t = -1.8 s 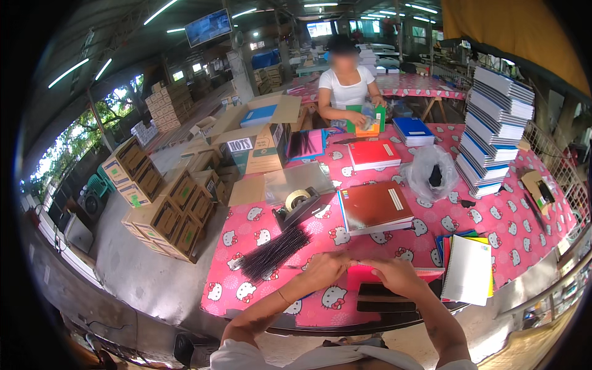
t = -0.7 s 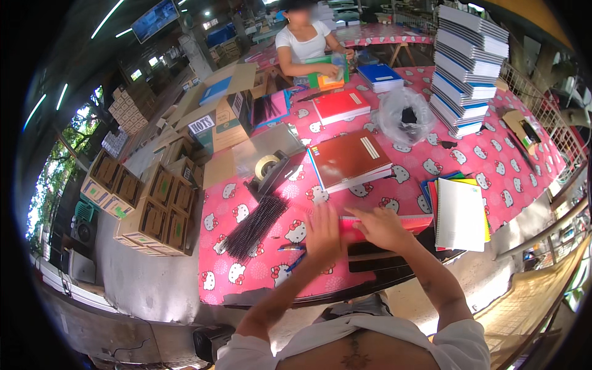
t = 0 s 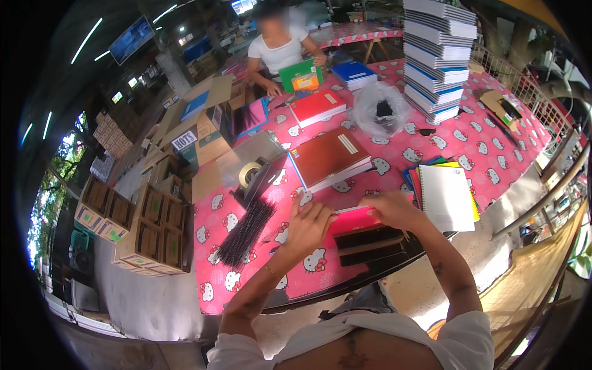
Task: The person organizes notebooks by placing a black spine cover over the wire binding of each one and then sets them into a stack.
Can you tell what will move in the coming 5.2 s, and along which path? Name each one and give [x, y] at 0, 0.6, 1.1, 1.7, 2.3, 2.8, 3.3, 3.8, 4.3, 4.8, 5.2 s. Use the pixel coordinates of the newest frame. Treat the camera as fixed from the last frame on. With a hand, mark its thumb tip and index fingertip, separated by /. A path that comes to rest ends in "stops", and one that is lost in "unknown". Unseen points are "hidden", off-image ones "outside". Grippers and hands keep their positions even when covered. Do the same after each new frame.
blue-handled pliers: [280, 252] [280, 252] [280, 252] [280, 252] [280, 252] [280, 252] [280, 252] [280, 252] [280, 252] [283, 249] [320, 248]
black spiral coil: [331, 212] [338, 212] [341, 210] [358, 213] [346, 206] [345, 205] [350, 202] [352, 204] [363, 216] [359, 205] [364, 202]
left hand: [335, 220]/[329, 210] [345, 214]/[319, 192] [358, 227]/[338, 200] [351, 221]/[346, 215] [374, 245]/[360, 218] [376, 229]/[363, 198] [391, 227]/[384, 197] [400, 221]/[389, 187] [356, 240]/[336, 222] [298, 257]/[289, 242] [308, 246]/[317, 241]
right hand: [370, 213]/[363, 204] [366, 215]/[358, 206] [363, 216]/[356, 202] [385, 222]/[376, 210] [383, 216]/[377, 209] [383, 219]/[378, 211] [382, 220]/[377, 212] [382, 224]/[377, 211] [386, 233]/[390, 220] [352, 246]/[339, 237] [327, 216]/[332, 211]

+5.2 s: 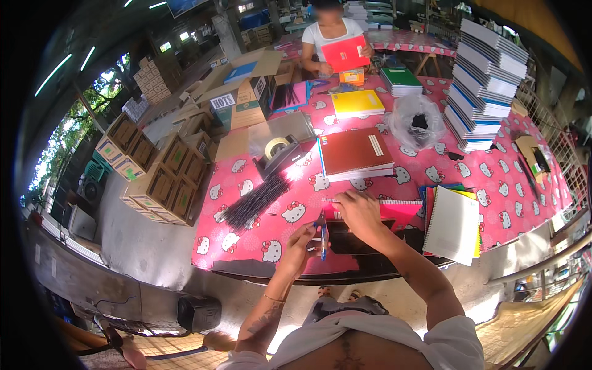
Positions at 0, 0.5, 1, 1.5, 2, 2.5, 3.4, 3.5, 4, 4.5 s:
pink notebook: [372, 210] [373, 210] [447, 205] [452, 224] stops
brown notebook: [356, 151] [356, 151] [356, 151] [356, 148] [390, 179] [389, 197] [396, 200] [396, 199] [375, 214] [374, 215]
blue-handled pliers: [320, 231] [313, 223] [294, 238] stops
black spiral coil: [374, 202] [375, 203] [415, 197] [431, 212] hidden hidden hidden hidden hidden hidden
left hand: [309, 227]/[319, 225] [309, 219]/[314, 213] [300, 217]/[299, 207] [358, 170]/[360, 164] [385, 144]/[385, 139] [396, 188]/[399, 182] [392, 188]/[401, 177] [392, 186]/[400, 176] [366, 216]/[373, 197] [273, 199]/[270, 195]
right hand: [336, 204]/[342, 200] [336, 209]/[340, 202] [484, 199]/[484, 199] [374, 237]/[374, 219] [410, 204]/[415, 184] [399, 224]/[400, 214] [404, 225]/[406, 213] [406, 223]/[408, 212] [394, 227]/[405, 208] [400, 221]/[404, 207]

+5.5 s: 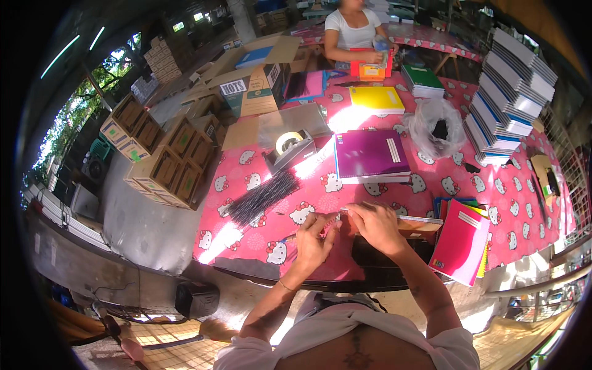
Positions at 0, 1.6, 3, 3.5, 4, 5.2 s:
black spiral coil: [310, 225] [308, 221] [308, 210] [306, 214] stops
left hand: [335, 222]/[334, 214] [339, 217]/[333, 216] [341, 204]/[340, 199] [339, 214]/[337, 206] [345, 218]/[345, 207] [337, 217]/[335, 211]
right hand: [353, 213]/[352, 210] [356, 219]/[349, 211] [355, 203]/[350, 196] [354, 213]/[349, 203] [353, 215]/[351, 209] [346, 215]/[346, 208]

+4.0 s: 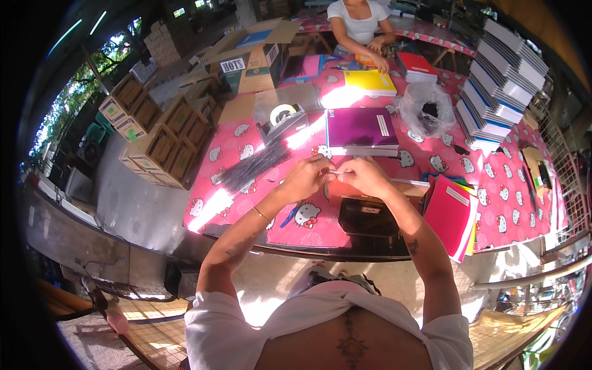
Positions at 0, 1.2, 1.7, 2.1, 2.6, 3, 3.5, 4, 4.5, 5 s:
black spiral coil: [298, 177] [295, 177] [305, 174] [309, 169] [323, 169] [319, 169] [317, 174] [328, 172] [331, 174] [338, 175]
left hand: [333, 179]/[333, 169] [325, 177]/[323, 171] [335, 180]/[336, 168] [336, 176]/[334, 169] [340, 188]/[327, 164] [335, 173]/[332, 167] [336, 171]/[329, 169] [344, 178]/[336, 172] [352, 210]/[333, 180] [359, 214]/[347, 181]
right hand: [340, 177]/[339, 172] [334, 177]/[334, 172] [358, 186]/[355, 177] [358, 180]/[358, 174] [360, 182]/[362, 179] [365, 183]/[363, 174] [364, 184]/[364, 177] stops

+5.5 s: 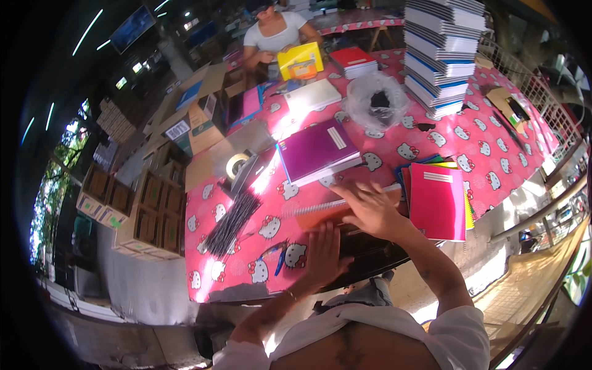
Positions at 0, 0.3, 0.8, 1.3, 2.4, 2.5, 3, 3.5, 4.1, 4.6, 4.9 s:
brown notebook: [348, 209] [358, 214] [340, 215] [343, 213] [338, 211] [337, 213] [336, 212] [346, 234] [354, 215] stops
blue-handled pliers: [277, 254] [277, 254] [277, 254] [277, 254] [277, 254] [277, 254] [277, 254] [277, 245] [297, 248] [294, 242] [284, 235]
black spiral coil: [319, 207] [332, 214] [324, 205] [329, 203] [338, 199] [338, 203] [342, 200] [347, 229] [352, 208] [352, 212] [352, 214]
left hand: [352, 256]/[336, 229] [335, 219]/[330, 210] [350, 249]/[332, 221] [353, 242]/[341, 213] [379, 239]/[367, 204] [384, 229]/[368, 192] [387, 239]/[367, 209] [291, 254]/[274, 237] [284, 252]/[297, 247] [280, 237]/[296, 235] [289, 240]/[291, 225]
right hand: [345, 212]/[339, 189] [375, 216]/[369, 202] [370, 216]/[366, 206] [372, 216]/[367, 206] [370, 220]/[363, 207] [369, 218]/[363, 205] [367, 211]/[362, 202] [363, 288]/[361, 269] [312, 222]/[315, 213] [307, 220]/[312, 213] [330, 220]/[330, 207]

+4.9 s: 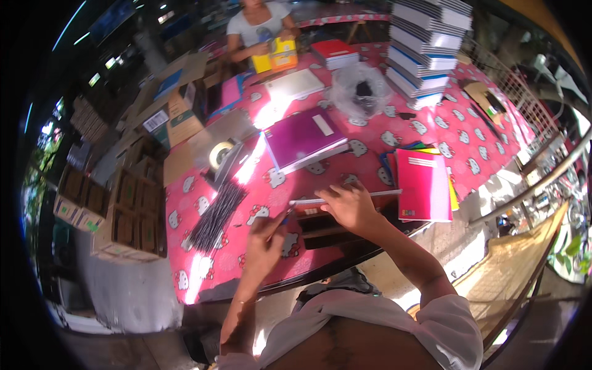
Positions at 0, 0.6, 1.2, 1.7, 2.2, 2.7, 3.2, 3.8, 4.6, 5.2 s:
brown notebook: [345, 203] [462, 142] [428, 194] [425, 190] stops
blue-handled pliers: [277, 225] [266, 242] stops
black spiral coil: [345, 197] [464, 122] [400, 188] [401, 185] [400, 179] stops
orange notebook: hidden hidden hidden hidden hidden [300, 115] [238, 56] [285, 140] [300, 137] [298, 138]
white punched sheet: hidden hidden hidden hidden hidden [312, 178] [292, 127] [310, 141] [327, 155] [324, 148]
left hand: [282, 229]/[282, 214] [300, 167]/[299, 155] [304, 165]/[303, 152] [304, 155]/[304, 148] [308, 162]/[309, 150] [286, 100]/[286, 97] [202, 58]/[197, 52] [270, 107]/[271, 107] [316, 149]/[314, 150] [313, 147]/[312, 146]
right hand: [323, 205]/[323, 192] [461, 131]/[461, 122] [408, 202]/[408, 193] [399, 191]/[403, 175] [342, 151]/[343, 145] [346, 135]/[341, 139] [333, 138]/[327, 128] [335, 128]/[329, 121] [342, 153]/[341, 152] [336, 149]/[336, 139]

